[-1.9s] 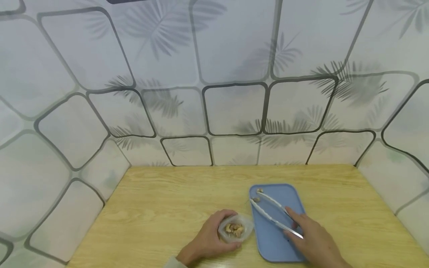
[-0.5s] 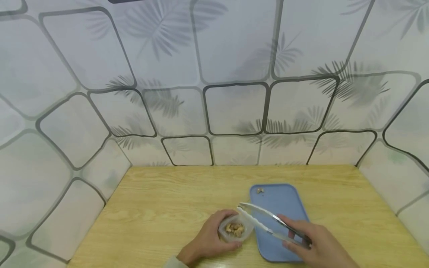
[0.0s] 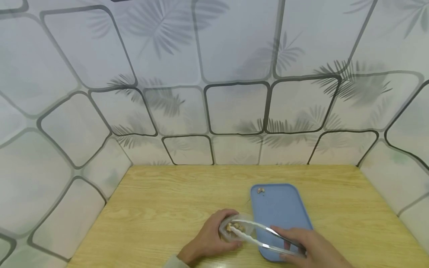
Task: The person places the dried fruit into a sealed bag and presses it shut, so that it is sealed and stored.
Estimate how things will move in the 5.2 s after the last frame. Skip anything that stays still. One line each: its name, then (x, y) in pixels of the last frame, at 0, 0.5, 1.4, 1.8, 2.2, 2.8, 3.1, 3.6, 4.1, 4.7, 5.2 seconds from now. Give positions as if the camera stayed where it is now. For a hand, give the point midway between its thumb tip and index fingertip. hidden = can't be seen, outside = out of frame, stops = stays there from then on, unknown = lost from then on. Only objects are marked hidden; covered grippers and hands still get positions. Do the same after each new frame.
metal tongs with white tips: (267, 237) (275, 230) (285, 209) (285, 208) (285, 207) (283, 212) (282, 217) (273, 230) (269, 240) (288, 228) (305, 211)
small brown dried fruit piece: (261, 191) (261, 191) (261, 191) (261, 191) (262, 190) (259, 193) (253, 198) (241, 211) hidden hidden hidden
right hand: (274, 239) (278, 231) (289, 211) (289, 210) (288, 208) (288, 216) (286, 223) (279, 234) (276, 242) (290, 232) (309, 214)

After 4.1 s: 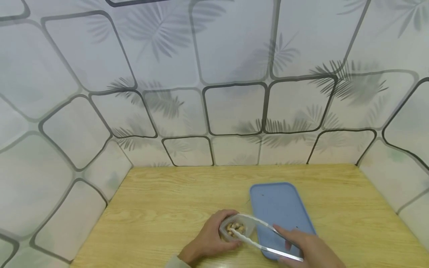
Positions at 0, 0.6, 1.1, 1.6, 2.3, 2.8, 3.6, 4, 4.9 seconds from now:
metal tongs with white tips: (268, 238) (288, 226) (305, 210) (320, 205) (325, 205) (326, 207) (330, 211) stops
clear zip bag of dried fruit: (237, 229) (237, 228) (238, 228) (237, 228) (237, 228) (237, 228) (237, 218) (241, 221) (246, 221)
left hand: (240, 227) (239, 228) (240, 227) (240, 228) (240, 227) (240, 227) (237, 212) stops
right hand: (275, 241) (289, 231) (308, 213) (321, 205) (328, 206) (326, 200) (268, 210) (258, 218) (264, 215)

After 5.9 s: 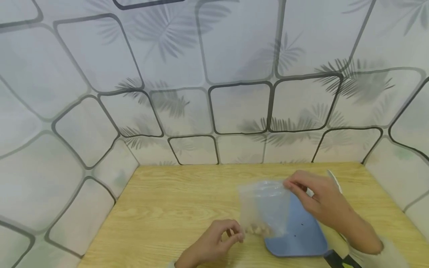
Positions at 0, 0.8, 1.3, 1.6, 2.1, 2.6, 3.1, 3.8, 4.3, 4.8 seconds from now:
clear zip bag of dried fruit: (264, 209) (263, 215) (261, 213) (258, 211) (255, 215) (256, 214) (257, 219) (261, 224) (257, 223) (260, 228)
left hand: (243, 236) (242, 202) (239, 197) (236, 195) (228, 191) (231, 195) (235, 202) (238, 209) (241, 214) (241, 215)
right hand: (284, 188) (284, 199) (268, 232) (272, 239) (272, 245) (274, 235) (274, 204) (275, 210) (271, 214) (272, 218)

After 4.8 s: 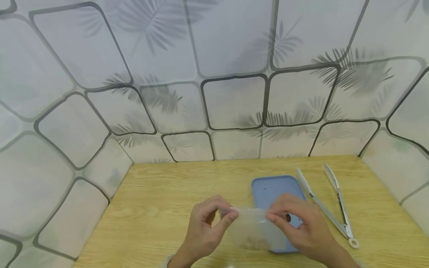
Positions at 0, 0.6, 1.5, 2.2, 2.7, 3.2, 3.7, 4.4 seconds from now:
clear zip bag of dried fruit: (255, 229) (254, 233) (251, 237) (252, 233) (246, 229) (247, 236) (233, 235) (233, 231)
left hand: (236, 215) (241, 220) (246, 225) (240, 219) (234, 214) (231, 213) (222, 204) (227, 207)
right hand: (267, 218) (260, 220) (253, 228) (267, 224) (271, 221) (272, 222) (246, 210) (237, 212)

